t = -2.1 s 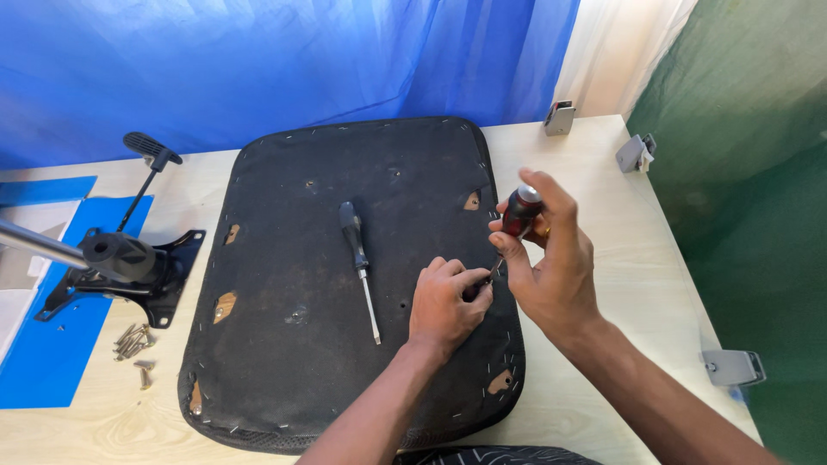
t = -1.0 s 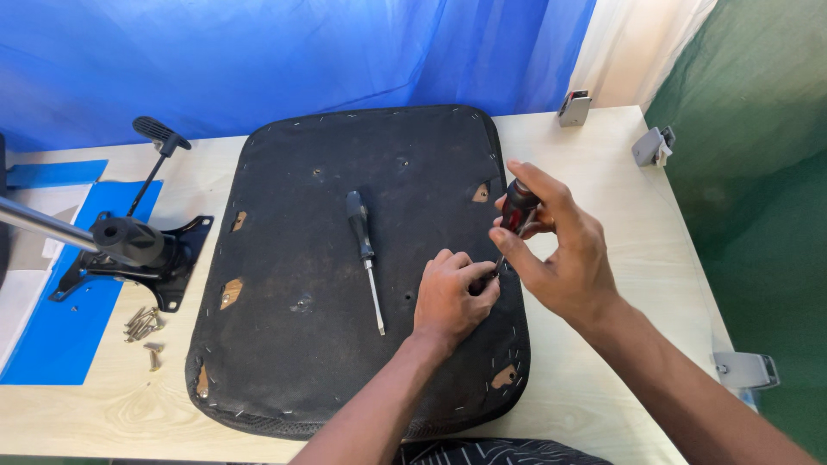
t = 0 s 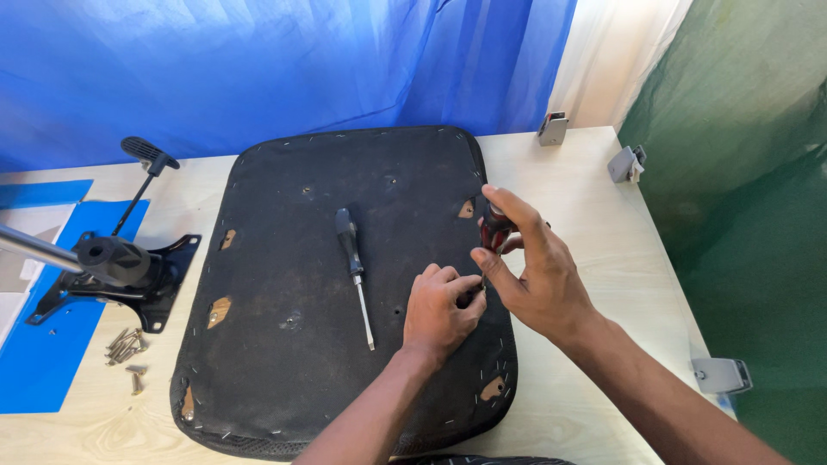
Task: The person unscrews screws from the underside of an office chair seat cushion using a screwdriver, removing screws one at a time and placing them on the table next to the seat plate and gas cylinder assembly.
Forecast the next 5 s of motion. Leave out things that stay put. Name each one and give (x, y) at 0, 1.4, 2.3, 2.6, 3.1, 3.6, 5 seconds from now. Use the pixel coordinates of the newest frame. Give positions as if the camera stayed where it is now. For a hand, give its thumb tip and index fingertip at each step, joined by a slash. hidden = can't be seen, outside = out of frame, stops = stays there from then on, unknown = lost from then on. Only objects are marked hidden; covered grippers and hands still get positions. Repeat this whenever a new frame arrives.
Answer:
red and black handled screwdriver: (492, 232) (499, 225) (506, 223) (489, 231) (506, 231) (495, 225) (488, 228)
right hand: (476, 254)/(493, 191) (496, 239)/(507, 179) (483, 241)/(509, 173) (483, 253)/(488, 187) (476, 245)/(512, 178) (489, 250)/(496, 175) (488, 252)/(487, 180)

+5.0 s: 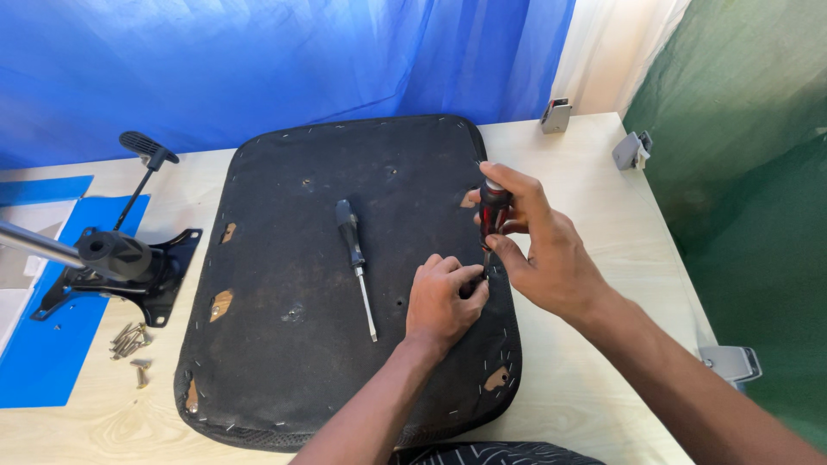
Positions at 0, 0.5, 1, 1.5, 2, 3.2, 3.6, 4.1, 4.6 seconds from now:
red and black handled screwdriver: (491, 214) (494, 222) (488, 215) (487, 224) (504, 219) (504, 218) (503, 214) (509, 216) (499, 218)
right hand: (491, 239)/(490, 165) (470, 237)/(497, 174) (487, 234)/(488, 172) (489, 251)/(483, 187) (478, 236)/(511, 176) (498, 234)/(512, 181) (484, 230)/(509, 175) (487, 226)/(515, 173) (498, 230)/(504, 172)

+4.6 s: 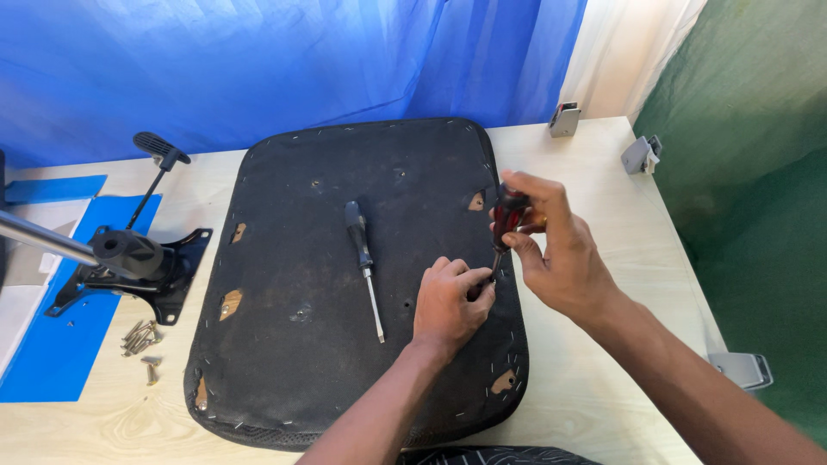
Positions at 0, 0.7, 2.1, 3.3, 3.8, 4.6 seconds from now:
right hand: (504, 231)/(510, 173) (500, 235)/(523, 170) (482, 246)/(496, 190) (502, 231)/(512, 179) (493, 241)/(505, 178) (498, 239)/(492, 179)

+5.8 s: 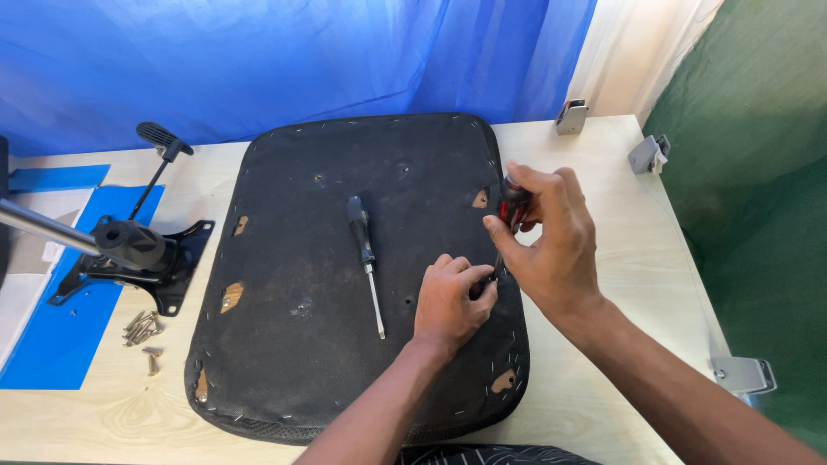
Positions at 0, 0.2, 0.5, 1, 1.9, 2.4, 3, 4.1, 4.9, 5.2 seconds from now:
right hand: (490, 217)/(513, 164) (492, 237)/(506, 170) (491, 235)/(493, 177) (507, 235)/(512, 178) (502, 239)/(498, 182) (485, 243)/(507, 182) (500, 234)/(507, 179) (477, 237)/(513, 210) (477, 248)/(517, 209) (483, 255)/(487, 213)

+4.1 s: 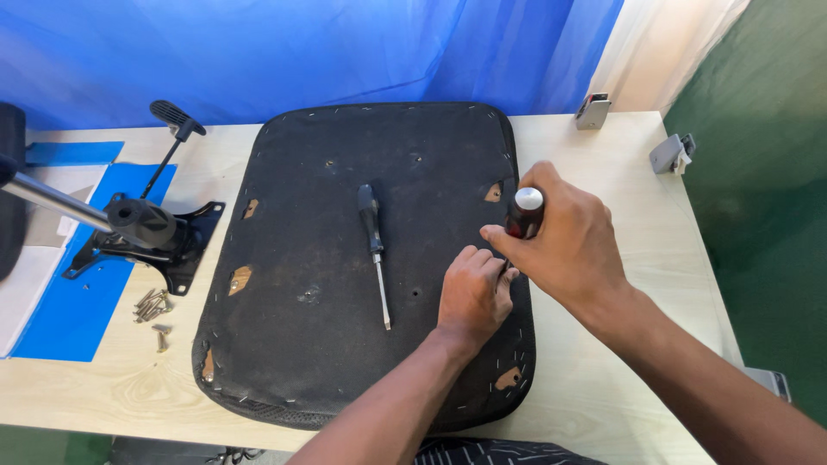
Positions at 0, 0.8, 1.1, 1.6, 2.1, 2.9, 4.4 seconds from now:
left hand: (512, 271)/(505, 277) (514, 273)/(501, 278) (508, 273)/(504, 271) (518, 275)/(499, 283) (507, 274)/(504, 282) (507, 273)/(502, 282) (493, 284)/(505, 262)
right hand: (488, 232)/(526, 205) (488, 244)/(530, 205) (493, 251)/(499, 208) (503, 244)/(514, 211) (514, 233)/(503, 173) (525, 241)/(497, 208) (514, 238)/(506, 198)

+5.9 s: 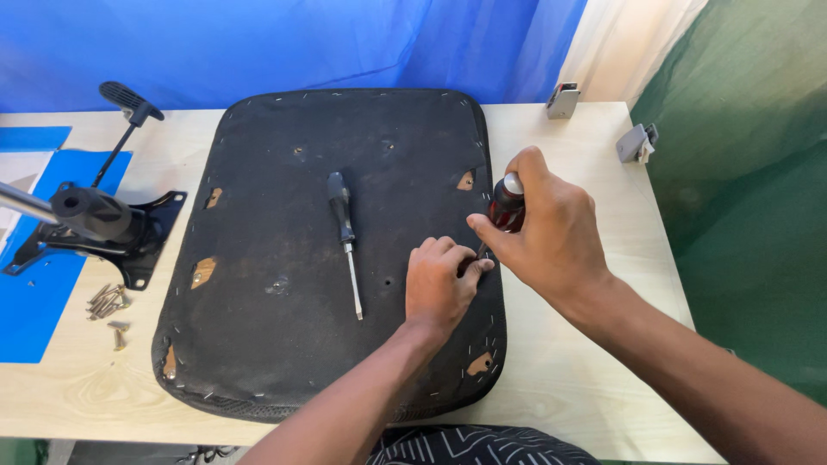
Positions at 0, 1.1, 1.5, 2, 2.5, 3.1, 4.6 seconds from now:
red and black handled screwdriver: (503, 212) (507, 206) (495, 213) (491, 213) (495, 206) (479, 207) (490, 204)
left hand: (486, 262)/(474, 264) (458, 268)/(477, 248) (482, 254)/(477, 255) (434, 263)/(446, 232) (446, 265)/(457, 244) (475, 260)/(472, 263) (480, 260)/(474, 266)
right hand: (472, 220)/(513, 180) (493, 205)/(511, 183) (485, 210)/(520, 184) (505, 228)/(491, 203) (485, 214)/(501, 189) (465, 224)/(456, 185) (462, 212)/(495, 194)

